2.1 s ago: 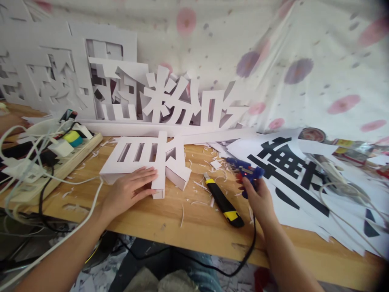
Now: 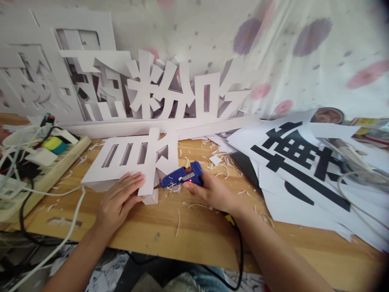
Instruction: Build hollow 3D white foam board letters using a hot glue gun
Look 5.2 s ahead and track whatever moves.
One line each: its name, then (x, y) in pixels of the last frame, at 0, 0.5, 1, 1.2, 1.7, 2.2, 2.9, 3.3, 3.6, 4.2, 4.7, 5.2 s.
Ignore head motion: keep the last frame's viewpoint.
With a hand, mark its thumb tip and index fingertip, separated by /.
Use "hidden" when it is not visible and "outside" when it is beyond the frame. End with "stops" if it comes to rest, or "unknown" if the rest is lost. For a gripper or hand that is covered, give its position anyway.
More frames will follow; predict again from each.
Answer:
blue hot glue gun: (185, 176) (184, 175) (183, 177) (180, 183) (194, 181) (196, 178) (207, 170) (216, 162) (215, 161) (212, 162) stops
left hand: (141, 194)/(146, 180) (142, 194)/(147, 179) (142, 194)/(147, 180) (142, 194)/(147, 180) (135, 187)/(146, 178) (156, 174)/(153, 154) (155, 176)/(157, 158) (156, 176)/(163, 162) (156, 177)/(163, 162) (156, 176)/(161, 160) (156, 177)/(162, 159) (157, 177)/(167, 168)
right hand: (183, 183)/(189, 182) (179, 185)/(183, 174) (177, 186)/(184, 174) (174, 192)/(181, 180) (189, 189)/(192, 180) (193, 188)/(192, 179) (201, 173)/(197, 182) (214, 165)/(206, 176) (216, 160)/(209, 168) (213, 161)/(208, 168) (216, 158)/(210, 164) unknown

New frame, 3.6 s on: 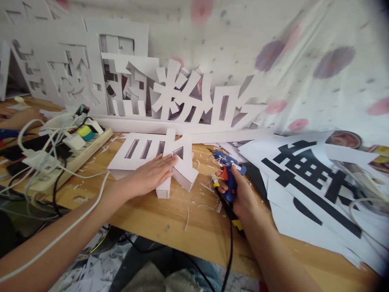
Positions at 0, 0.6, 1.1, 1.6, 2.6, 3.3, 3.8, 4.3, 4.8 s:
blue hot glue gun: (230, 165) (227, 166) (228, 165) (226, 165) (221, 166) (228, 176) (214, 213) (202, 170) (202, 173)
left hand: (172, 173)/(178, 161) (172, 172)/(177, 158) (172, 173)/(178, 158) (173, 173)/(182, 166) (172, 174)/(185, 178) (173, 175)/(182, 170) (173, 174)/(182, 167) (174, 175)/(180, 175) (171, 175)/(186, 180)

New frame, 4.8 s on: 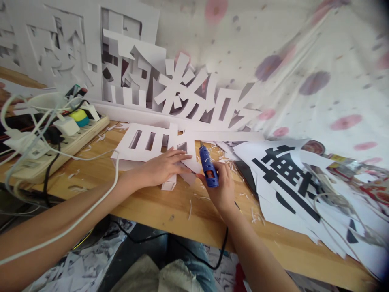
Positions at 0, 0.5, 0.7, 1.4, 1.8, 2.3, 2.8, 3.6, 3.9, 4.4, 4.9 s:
blue hot glue gun: (208, 167) (220, 203) (214, 208) (210, 205) (207, 202) (200, 198) (220, 206) (219, 206) (218, 207) (214, 207) (214, 207)
left hand: (177, 168)/(191, 173) (175, 168)/(190, 172) (174, 168)/(190, 171) (172, 166)/(190, 172) (179, 166)/(189, 166) (179, 167)/(187, 164) (180, 167)/(189, 165) (176, 166)/(188, 171) stops
right hand: (200, 171)/(208, 168) (217, 204)/(219, 199) (217, 206)/(214, 203) (214, 202)/(213, 203) (211, 199)/(211, 202) (207, 198)/(205, 200) (216, 205)/(218, 201) (218, 207)/(216, 205) (218, 205)/(215, 204) (218, 208)/(214, 206) (219, 209)/(215, 205)

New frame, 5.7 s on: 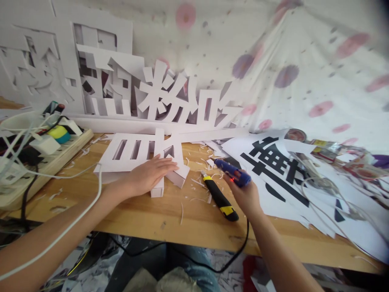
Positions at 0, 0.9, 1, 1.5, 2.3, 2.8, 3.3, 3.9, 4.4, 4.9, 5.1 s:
blue hot glue gun: (235, 173) (217, 155) stops
right hand: (224, 176)/(228, 176) (223, 160)/(226, 151) (214, 170)/(203, 159) (197, 182)/(180, 173) (188, 181)/(179, 172) (196, 181)/(180, 173) (196, 181)/(181, 173) (195, 180)/(180, 174) (191, 181)/(181, 174) (174, 172)/(180, 177) (174, 171)/(180, 177)

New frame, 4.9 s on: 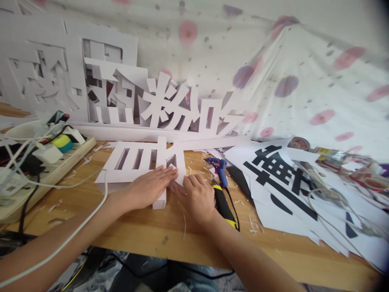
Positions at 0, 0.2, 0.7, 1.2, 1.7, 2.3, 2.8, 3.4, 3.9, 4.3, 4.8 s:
left hand: (167, 183)/(178, 176) (167, 183)/(177, 176) (167, 184)/(177, 176) (167, 184)/(177, 176) (167, 183)/(178, 176) (168, 183)/(178, 177) (167, 183)/(177, 176) (166, 184)/(179, 177) (172, 188)/(180, 178) (173, 189)/(180, 178) unknown
right hand: (176, 183)/(182, 188) (177, 181)/(183, 188) (184, 186)/(183, 189) (188, 193)/(182, 187) (177, 181)/(182, 187) (187, 189)/(182, 186) (186, 188)/(182, 186) (188, 204)/(182, 186) (187, 203)/(181, 186) (194, 193)/(189, 186) (212, 174)/(219, 198)

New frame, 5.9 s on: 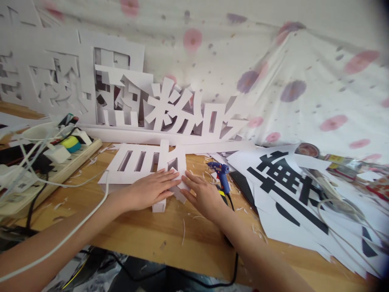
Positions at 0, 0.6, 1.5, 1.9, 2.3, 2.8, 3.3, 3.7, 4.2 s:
hollow white foam board character: (149, 168) (149, 168) (149, 168) (149, 168) (148, 170) (152, 170) (159, 166) (165, 163) (155, 169)
left hand: (173, 193)/(180, 180) (173, 193)/(181, 181) (167, 188)/(175, 176) (151, 207)/(161, 193) (156, 207)/(164, 199) (133, 201)/(119, 186) (126, 205)/(79, 147) (132, 203)/(112, 131) (145, 198)/(129, 163)
right hand: (183, 190)/(180, 178) (181, 171)/(176, 164) (182, 171)/(176, 163) (182, 185)/(176, 173) (179, 193)/(176, 174) (193, 177)/(188, 167) (208, 160)/(203, 154) (206, 161)/(201, 158) (200, 159)/(196, 156)

